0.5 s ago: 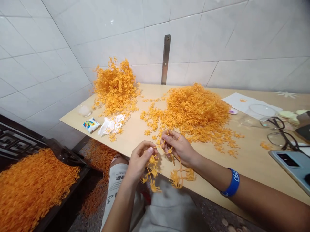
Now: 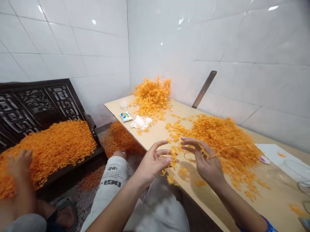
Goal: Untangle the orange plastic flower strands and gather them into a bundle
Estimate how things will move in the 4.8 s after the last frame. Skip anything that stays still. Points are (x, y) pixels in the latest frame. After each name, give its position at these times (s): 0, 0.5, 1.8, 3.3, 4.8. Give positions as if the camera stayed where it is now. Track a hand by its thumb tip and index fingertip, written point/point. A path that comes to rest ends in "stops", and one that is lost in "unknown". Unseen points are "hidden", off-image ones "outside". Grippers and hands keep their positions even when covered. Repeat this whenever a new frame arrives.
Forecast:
orange plastic flower strand: (182, 157) (203, 161) (181, 151) (176, 147) (187, 148)
left hand: (175, 158)/(168, 143) (183, 146)/(187, 148) (182, 141)/(179, 152) (176, 138)/(179, 147) (189, 138)/(188, 147)
right hand: (191, 145)/(183, 142) (201, 156)/(197, 163) (176, 149)/(183, 163) unknown

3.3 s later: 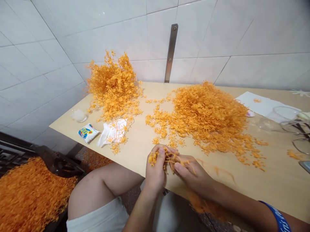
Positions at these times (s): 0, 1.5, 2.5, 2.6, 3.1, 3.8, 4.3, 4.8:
orange plastic flower strand: (169, 159) (185, 159) (187, 159) (189, 160) (208, 162) (201, 160) (204, 167) (196, 163)
left hand: (164, 146)/(172, 154) (182, 144)/(185, 156) (164, 134)/(167, 139) (164, 135)/(168, 138) (173, 130)/(171, 140) (164, 130)/(164, 144) (169, 135)/(165, 124) (180, 139)/(185, 132)

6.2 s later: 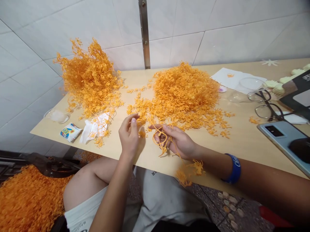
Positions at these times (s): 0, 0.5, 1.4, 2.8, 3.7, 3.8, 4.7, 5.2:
orange plastic flower strand: (166, 143) (164, 140) (152, 166) (151, 176) (157, 156) (156, 156) (159, 163) (160, 159)
left hand: (134, 118)/(139, 116) (197, 194)/(186, 174) (139, 164)/(147, 159) (64, 158)/(59, 157) (178, 184)/(184, 189) (166, 176)/(170, 182) (159, 196)/(163, 210) (160, 205)/(165, 219)
right hand: (161, 126)/(150, 131) (162, 123)/(151, 126) (149, 167)/(153, 173) (146, 165)/(142, 166) (150, 149)/(146, 147) (150, 148)/(146, 146) (148, 147)/(150, 152) (149, 142)/(153, 146)

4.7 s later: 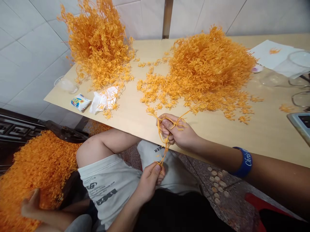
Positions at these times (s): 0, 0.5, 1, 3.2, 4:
orange plastic flower strand: (166, 137) (168, 132) (162, 133) (162, 128) (160, 124)
left hand: (161, 164)/(162, 176) (159, 172)/(162, 183) (87, 132)/(67, 126) (86, 127)/(75, 124) (156, 143)/(152, 136)
right hand: (157, 119)/(158, 126) (158, 114)/(162, 120) (156, 117)/(159, 122) (156, 114)/(156, 118) (159, 126)/(151, 109)

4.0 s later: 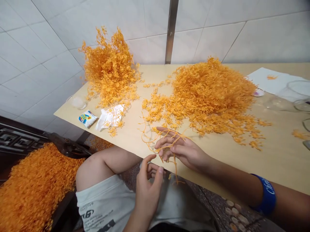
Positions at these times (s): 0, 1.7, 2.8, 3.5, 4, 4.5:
orange plastic flower strand: (116, 119) (116, 119) (116, 119) (125, 114) hidden hidden
left hand: (163, 167)/(158, 158) (65, 136)/(68, 135) (123, 118)/(120, 115) (117, 102)/(127, 113) unknown
right hand: (167, 150)/(157, 130) (160, 152)/(154, 156) (156, 135)/(151, 139) (119, 112)/(118, 116) (121, 101)/(122, 107) (177, 75)/(163, 93)

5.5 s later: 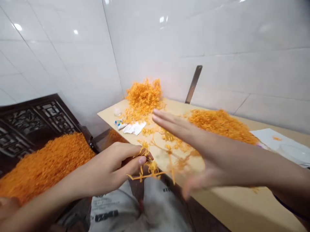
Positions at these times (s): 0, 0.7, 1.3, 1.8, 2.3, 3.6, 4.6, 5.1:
orange plastic flower strand: (151, 164) (129, 196) (140, 187) (134, 179) (148, 166) (149, 183) (139, 176) (152, 180)
left hand: (145, 162)/(139, 174) (130, 187)/(125, 196) (141, 177)/(133, 190) (130, 166)/(123, 178) (152, 157)/(148, 165) (139, 178)/(139, 186) (136, 166)/(138, 178) (152, 174)/(152, 185)
right hand: (180, 195)/(154, 118) (123, 185)/(129, 184) (141, 171)/(146, 166) (197, 131)/(183, 133) (153, 166)/(157, 166) (158, 167)/(157, 175) (187, 129)/(177, 134) (157, 174)/(165, 180)

